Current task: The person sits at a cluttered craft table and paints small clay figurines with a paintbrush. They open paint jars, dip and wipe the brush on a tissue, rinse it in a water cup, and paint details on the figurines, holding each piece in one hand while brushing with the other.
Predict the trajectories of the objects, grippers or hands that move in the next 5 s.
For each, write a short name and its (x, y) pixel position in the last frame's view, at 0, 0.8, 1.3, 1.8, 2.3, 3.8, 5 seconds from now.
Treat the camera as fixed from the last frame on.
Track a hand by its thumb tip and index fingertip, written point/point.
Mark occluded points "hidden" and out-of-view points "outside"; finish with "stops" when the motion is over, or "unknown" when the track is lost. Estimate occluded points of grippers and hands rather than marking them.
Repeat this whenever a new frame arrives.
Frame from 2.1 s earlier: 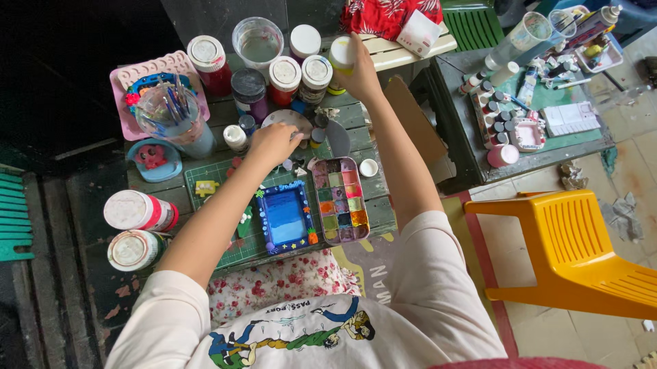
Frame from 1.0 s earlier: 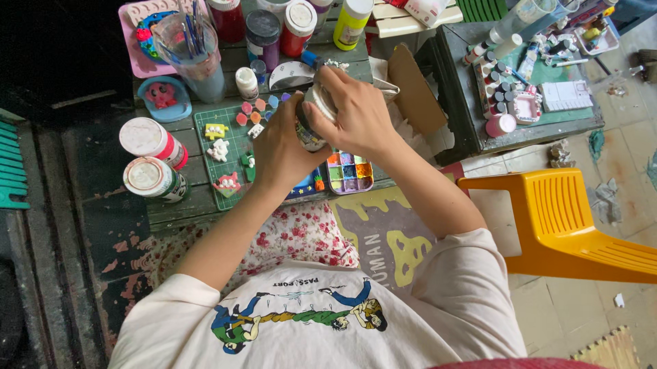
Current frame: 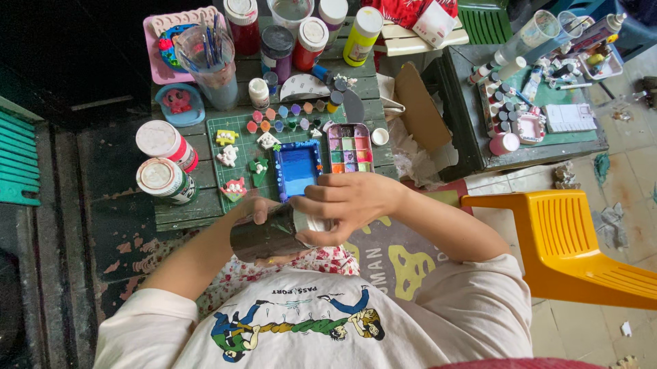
brown paint jar: (267, 234) (272, 202) (301, 149) (310, 151) (254, 167) (216, 131) (221, 113)
white jar lid: (313, 221) (392, 118) (362, 95) stops
left hand: (256, 222)/(301, 238) (260, 213)/(293, 191) (315, 164)/(305, 122) (322, 169)/(312, 127) (278, 176)/(252, 147) (247, 136)/(206, 116) (249, 120)/(209, 100)
right hand: (318, 218)/(305, 229) (378, 138)/(397, 104) (346, 99)/(374, 67) (366, 113)/(376, 92) (261, 84)/(261, 67) unknown

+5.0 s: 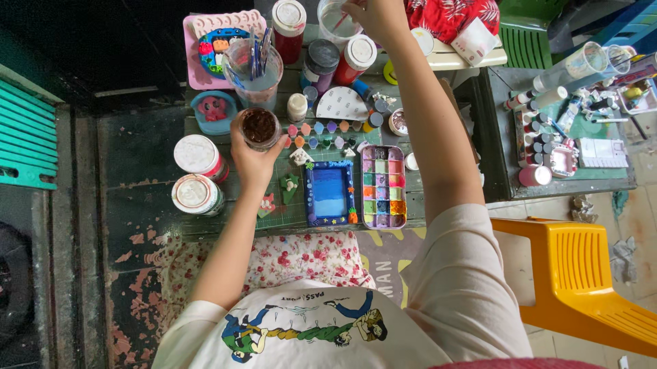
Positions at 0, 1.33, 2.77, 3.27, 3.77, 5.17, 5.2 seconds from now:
brown paint jar: (261, 130) (274, 124) stops
red-handled paintbrush: hidden hidden hidden (359, 8) (368, 8) (396, 63) (399, 59)
left hand: (285, 137)/(247, 113) (252, 156)/(241, 128) (324, 108)/(316, 80) (337, 68)/(344, 37) (332, 81)/(333, 49) (407, 102)/(410, 112) (408, 101)/(411, 111)

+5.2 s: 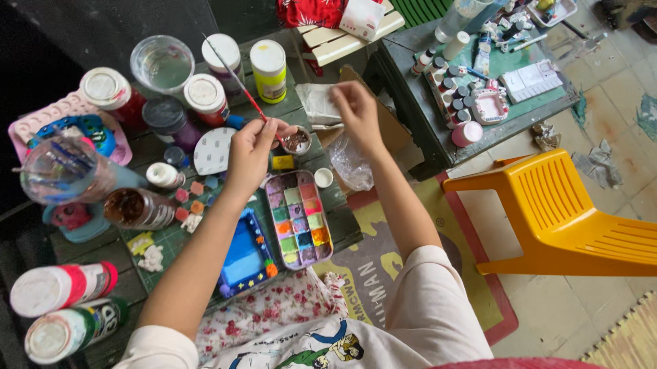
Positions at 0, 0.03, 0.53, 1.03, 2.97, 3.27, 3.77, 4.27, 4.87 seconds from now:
red-handled paintbrush: (241, 86) (242, 81) (247, 85) (208, 111) (198, 102) (251, 112) (286, 256) (281, 333) (261, 344)
white tissue: hidden hidden hidden hidden outside (316, 43) (290, 218) (272, 297) (264, 340)
white tissue pack: (361, 17) (361, 17) (361, 17) (358, 15) (325, 33) stops
left hand: (274, 122)/(287, 128) (275, 120)/(287, 127) (270, 117)/(283, 127) (237, 135)/(250, 141) (223, 130)/(239, 136) (261, 156)/(275, 160) (276, 277)/(288, 265) (270, 353)/(288, 354) (244, 362)/(255, 339)
right hand: (333, 91)/(331, 89) (340, 80)/(343, 75) (345, 35)/outside (355, 42)/(355, 27) outside (336, 63)/(324, 54) (307, 236)/(299, 213) (312, 305)/(302, 263) (254, 347)/(258, 329)

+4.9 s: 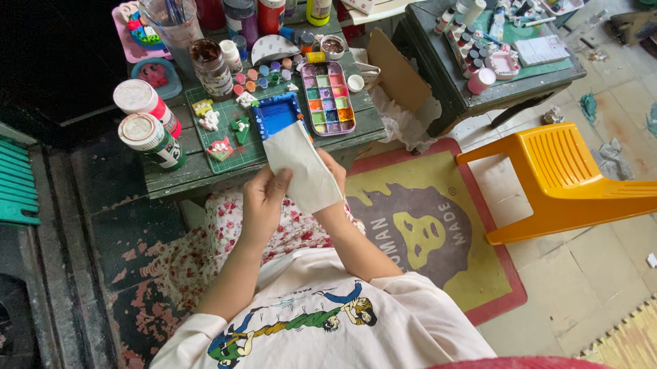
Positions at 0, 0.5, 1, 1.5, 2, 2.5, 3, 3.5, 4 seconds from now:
red-handled paintbrush: (296, 178) (281, 198) (285, 190) (283, 185) (285, 187) (293, 182) (290, 181) (337, 161) (289, 171)
white tissue: (301, 167) (255, 154) (256, 146) (255, 148) (259, 154) (237, 148) (254, 159) (199, 154) (276, 164)
left hand: (285, 171)/(292, 173) (238, 157)/(257, 159) (228, 149)/(245, 151) (224, 161)/(223, 139) (238, 158)/(237, 145) (209, 157)/(214, 146) (240, 165)/(236, 152) (193, 162)/(192, 156) (271, 178)/(269, 162)
right hand: (292, 173)/(296, 159) (286, 205)/(275, 208) (291, 202)/(283, 196) (307, 200)/(288, 207) (303, 203)/(290, 197) (317, 199)/(304, 192) (314, 195)/(306, 184) (341, 162)/(327, 164) (292, 176)/(295, 177)

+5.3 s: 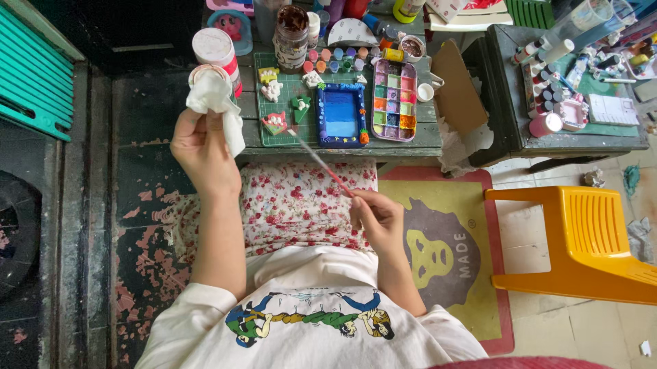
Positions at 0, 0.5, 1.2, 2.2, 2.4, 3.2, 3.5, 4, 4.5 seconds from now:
red-handled paintbrush: (331, 172) (354, 175) (390, 202) (377, 208) (371, 208) (378, 198) (368, 203) stops
white tissue: (217, 106) (304, 148) (314, 166) stops
left hand: (232, 113)/(232, 105) (293, 158)/(284, 130) (306, 166)/(308, 151) (305, 162)/(306, 147) (303, 161)/(305, 146) (304, 159)/(305, 145) (301, 159)/(302, 144) (298, 157)/(300, 144) (304, 161)/(305, 147)
right hand: (356, 200)/(349, 191) (379, 196)/(376, 187) (392, 195)/(383, 190) (366, 189)/(367, 188) (360, 190)/(359, 187) (359, 183)/(358, 180) stops

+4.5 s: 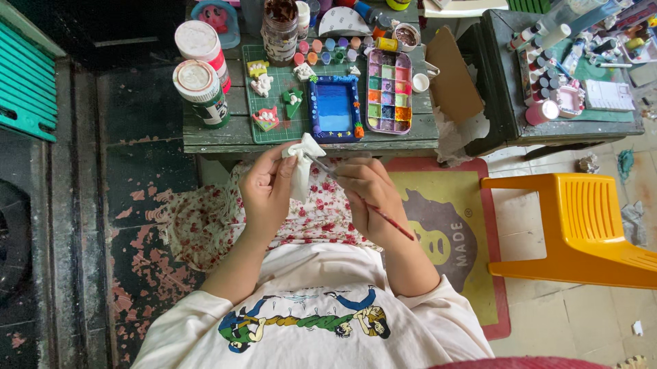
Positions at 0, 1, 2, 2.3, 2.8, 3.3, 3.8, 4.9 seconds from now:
red-handled paintbrush: (362, 199) (382, 203) (365, 202) (356, 203) (371, 197) (370, 207) (375, 199) (402, 184)
right hand: (350, 181)/(350, 179) (368, 190)/(366, 187) (341, 190)/(341, 185) (339, 189)/(341, 184) (359, 184)/(358, 181) (350, 192)/(354, 189) (368, 182)/(367, 182) (409, 187)/(399, 181)

